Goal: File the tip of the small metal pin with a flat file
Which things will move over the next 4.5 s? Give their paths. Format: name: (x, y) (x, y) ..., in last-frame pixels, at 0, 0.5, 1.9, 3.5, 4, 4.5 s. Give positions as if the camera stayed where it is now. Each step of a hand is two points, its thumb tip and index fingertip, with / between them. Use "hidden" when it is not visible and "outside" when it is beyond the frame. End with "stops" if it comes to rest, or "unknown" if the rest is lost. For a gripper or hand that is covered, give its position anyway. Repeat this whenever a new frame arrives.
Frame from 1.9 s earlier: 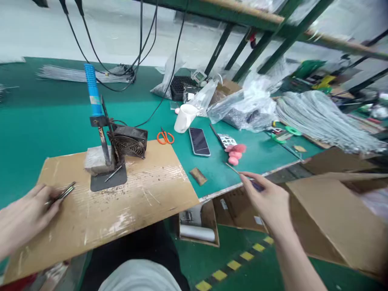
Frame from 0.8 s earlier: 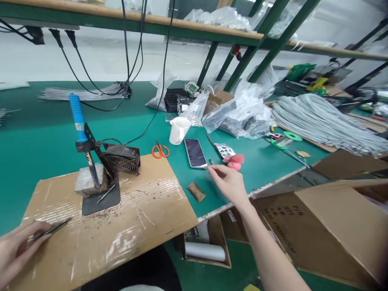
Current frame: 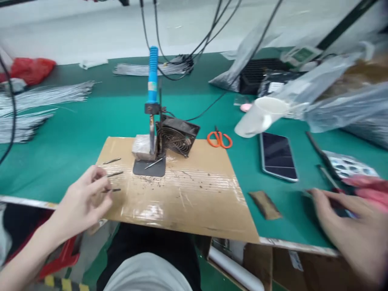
flat metal file: (321, 155) (321, 155) (321, 155) (318, 146) (266, 185) (202, 234)
small metal pin: (112, 191) (126, 193) (136, 232) hidden (142, 225) (146, 226)
blue-handled screwdriver: (345, 219) (344, 212) (341, 202) (341, 202) (341, 202) hidden
left hand: (109, 192)/(108, 195) (129, 198)/(127, 197) (131, 236)/(139, 247) unknown

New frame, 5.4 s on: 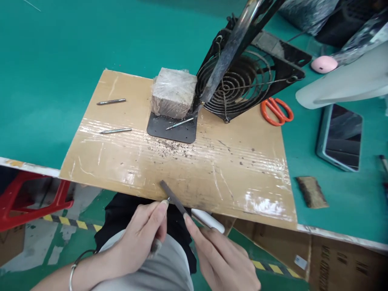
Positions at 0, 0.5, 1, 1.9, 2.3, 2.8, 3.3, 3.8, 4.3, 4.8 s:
flat metal file: (182, 210) (179, 203) (178, 199) (184, 217) (180, 206) (177, 202) (184, 220) (177, 201) (180, 201) (184, 219)
left hand: (163, 202)/(158, 239) (166, 202)/(158, 235) (165, 200)/(157, 236) (164, 203)/(157, 237) (163, 203)/(155, 233) (165, 204)/(155, 231) (170, 200)/(157, 235) stops
right hand: (205, 230)/(191, 215) (200, 226)/(191, 213) (200, 224)/(190, 211) (204, 235)/(184, 217) (203, 229)/(182, 216) (201, 229)/(180, 215) (201, 233)/(182, 221) (201, 226)/(180, 214) (203, 227)/(183, 214) (202, 231)/(182, 220)

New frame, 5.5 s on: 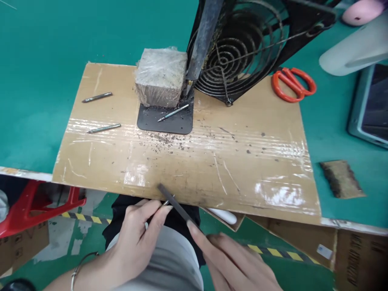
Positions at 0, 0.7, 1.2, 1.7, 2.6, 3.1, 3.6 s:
flat metal file: (184, 215) (178, 198) (178, 198) (178, 197) (189, 214) (187, 216) (186, 217)
left hand: (163, 203)/(152, 230) (160, 205)/(155, 231) (162, 205)/(151, 230) (161, 205)/(152, 231) (163, 205)/(157, 232) (166, 204)/(171, 220) (162, 202)/(158, 233)

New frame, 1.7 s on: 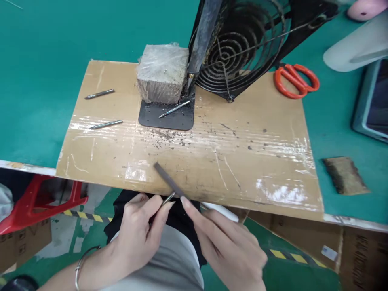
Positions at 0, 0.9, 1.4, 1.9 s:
flat metal file: (179, 194) (190, 211) (188, 212) (187, 214)
left hand: (162, 202)/(154, 227) (165, 202)/(158, 228) (167, 201)/(172, 217) (163, 199)/(159, 229)
right hand: (207, 221)/(187, 210) (212, 238)/(188, 221) unknown

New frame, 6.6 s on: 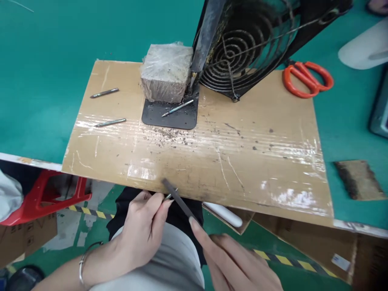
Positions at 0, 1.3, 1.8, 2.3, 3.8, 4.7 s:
flat metal file: (187, 211) (176, 186) (178, 190) (180, 195) (186, 204) (177, 189)
right hand: (207, 227)/(185, 207) (200, 214)/(182, 201) unknown

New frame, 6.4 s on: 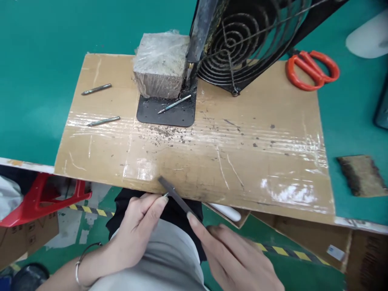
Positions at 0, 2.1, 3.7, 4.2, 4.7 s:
flat metal file: (185, 208) hidden (181, 208) (174, 195) (168, 185)
left hand: (163, 195)/(151, 227) (154, 194)/(151, 223) stops

